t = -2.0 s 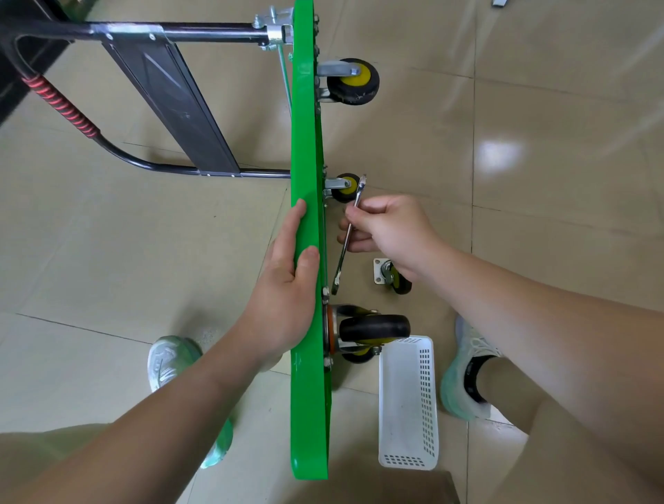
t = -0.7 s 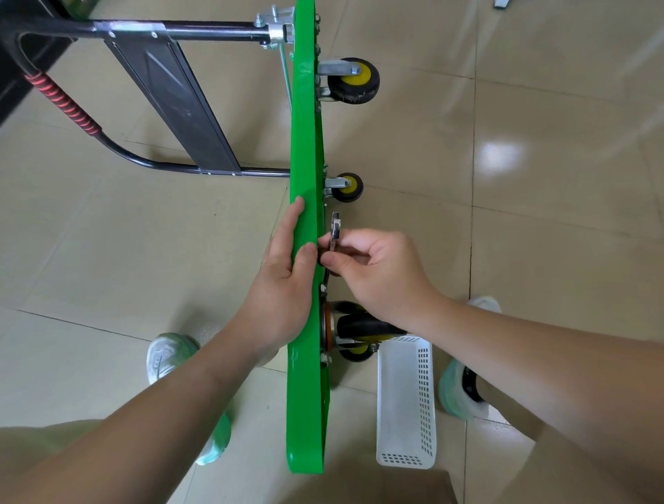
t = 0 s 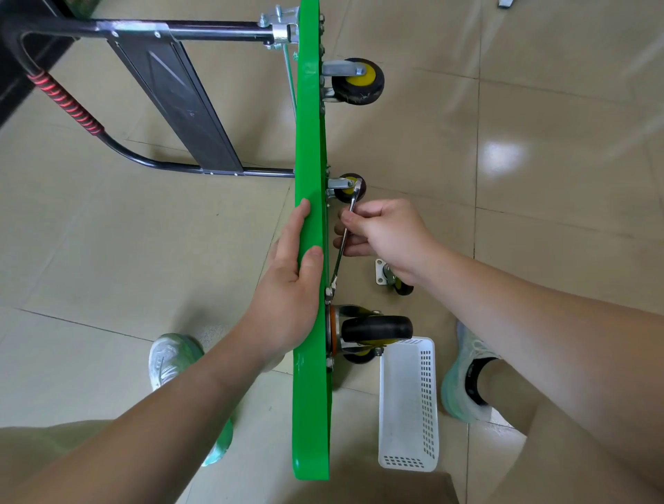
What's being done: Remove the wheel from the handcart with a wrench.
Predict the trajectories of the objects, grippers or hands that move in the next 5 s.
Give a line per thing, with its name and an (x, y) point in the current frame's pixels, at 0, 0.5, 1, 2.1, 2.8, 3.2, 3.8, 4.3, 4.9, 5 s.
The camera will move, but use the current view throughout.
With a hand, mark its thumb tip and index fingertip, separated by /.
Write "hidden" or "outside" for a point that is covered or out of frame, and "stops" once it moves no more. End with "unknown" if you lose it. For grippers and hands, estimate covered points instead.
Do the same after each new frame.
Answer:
silver combination wrench: (344, 237) (333, 245) (339, 246) (337, 240) (343, 242) (335, 244) (353, 253) (344, 236) (331, 242) (337, 242)
right hand: (342, 215)/(337, 220) (329, 228)/(325, 231) (333, 243)/(327, 231) (334, 217)/(328, 220) (340, 228)/(334, 229) (331, 239)/(322, 230) (348, 261)/(341, 245) (343, 221)/(338, 215) (330, 223)/(322, 227) (332, 223)/(325, 228)

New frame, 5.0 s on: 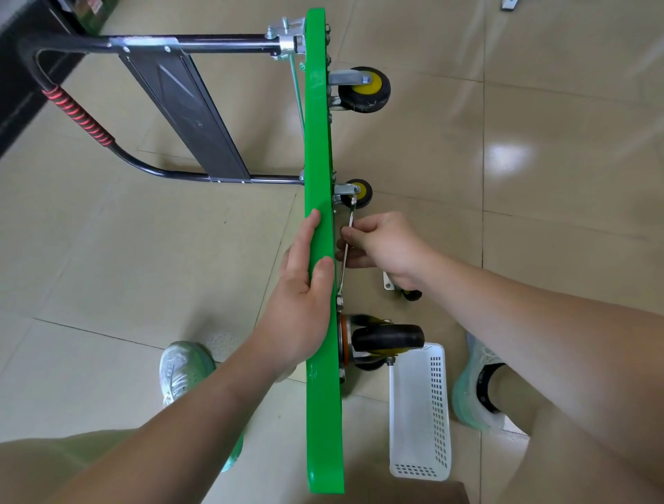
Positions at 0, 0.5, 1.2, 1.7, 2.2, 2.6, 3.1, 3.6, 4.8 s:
silver combination wrench: (347, 250) (352, 259) (367, 302) (351, 332) (351, 333) (409, 320) (435, 377) (408, 479) (362, 476)
left hand: (320, 255)/(312, 208) (320, 255)/(313, 208) (316, 269)/(308, 221) (315, 288)/(307, 242) (314, 287)/(305, 241) (311, 287)/(301, 241) (312, 285)/(302, 238) (314, 326)/(302, 275) (316, 349)/(303, 296)
right hand: (341, 232)/(334, 236) (346, 265)/(338, 252) (360, 285)/(358, 276) (339, 321)/(333, 321) (334, 331)/(346, 327) (410, 289)/(410, 314) (466, 436)/(434, 379) (406, 498)/(401, 499) (345, 451)/(345, 471)

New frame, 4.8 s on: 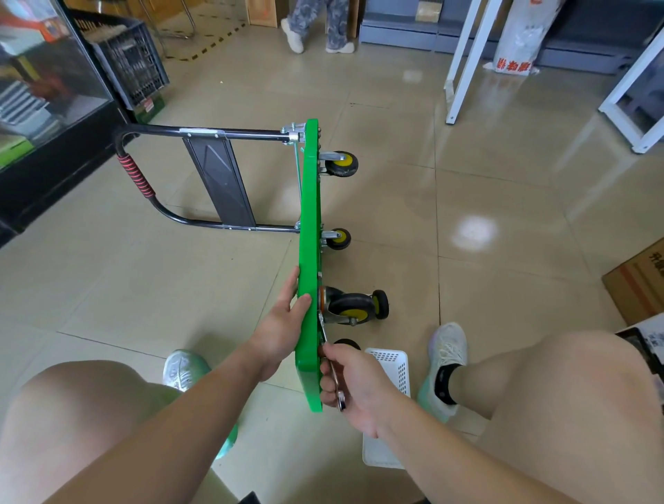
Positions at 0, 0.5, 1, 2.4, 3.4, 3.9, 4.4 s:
right hand: (322, 350)/(322, 358) (319, 360)/(308, 356) (317, 361)/(304, 356) (331, 373)/(319, 344) (321, 357)/(315, 363) (317, 353)/(320, 366) (322, 369)/(321, 338)

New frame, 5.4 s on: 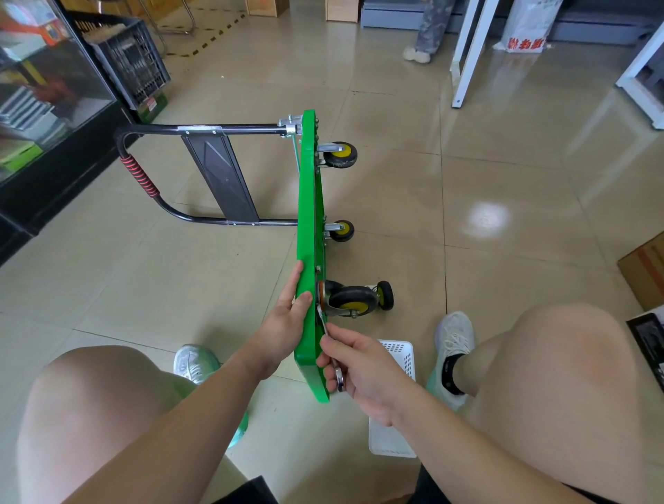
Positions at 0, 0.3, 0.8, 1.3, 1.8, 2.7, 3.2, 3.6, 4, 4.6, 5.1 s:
silver combination wrench: (330, 348) (331, 349) (330, 360) (342, 369) (332, 359) (323, 339) (330, 356) (329, 357) (337, 365) (329, 353) (333, 356)
right hand: (319, 340)/(306, 336) (319, 345)/(304, 333) (322, 361)/(322, 327) (335, 368)/(332, 341) (326, 348)/(320, 330) (316, 325)/(306, 325) (322, 350)/(316, 323) (325, 364)/(324, 325) (332, 377)/(330, 336) (320, 355)/(312, 336) (324, 361)/(320, 329)

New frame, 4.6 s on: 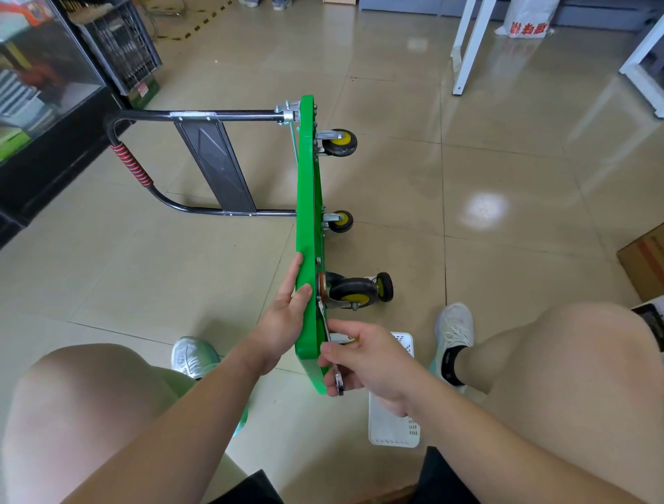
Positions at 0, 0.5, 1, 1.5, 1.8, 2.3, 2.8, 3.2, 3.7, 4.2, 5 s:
silver combination wrench: (331, 347) (334, 350) (332, 345) (331, 361) (329, 352) (329, 343) (332, 350) (336, 369) (334, 349) (331, 354) (338, 360)
right hand: (322, 350)/(313, 330) (325, 355)/(320, 323) (335, 356)/(323, 322) (326, 373)/(323, 333) (320, 357)/(319, 323) (317, 343)/(314, 318) (330, 359)/(323, 320) (332, 378)/(330, 334) (325, 353)/(324, 324) (322, 357)/(320, 320) (336, 370)/(331, 332)

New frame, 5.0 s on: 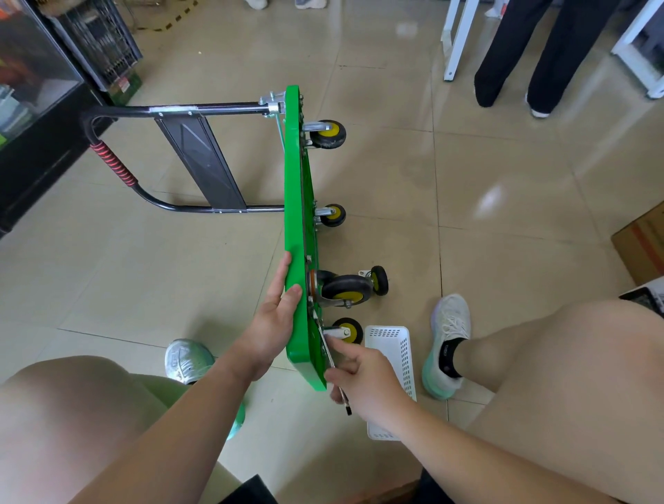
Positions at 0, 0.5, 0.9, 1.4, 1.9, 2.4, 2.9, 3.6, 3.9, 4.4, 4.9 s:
silver combination wrench: (331, 361) (326, 361) (323, 347) (324, 354) (327, 344) (332, 360) (324, 350) (326, 341) (332, 363) (327, 356) (322, 344)
right hand: (329, 371)/(324, 332) (316, 364)/(318, 332) (315, 347)/(315, 323) (319, 360)/(316, 324) (332, 357)/(318, 327) (325, 365)/(324, 333) (314, 352)/(314, 325) (329, 349)/(318, 320) (330, 368)/(320, 335) (320, 360)/(317, 334) (312, 344)/(314, 322)

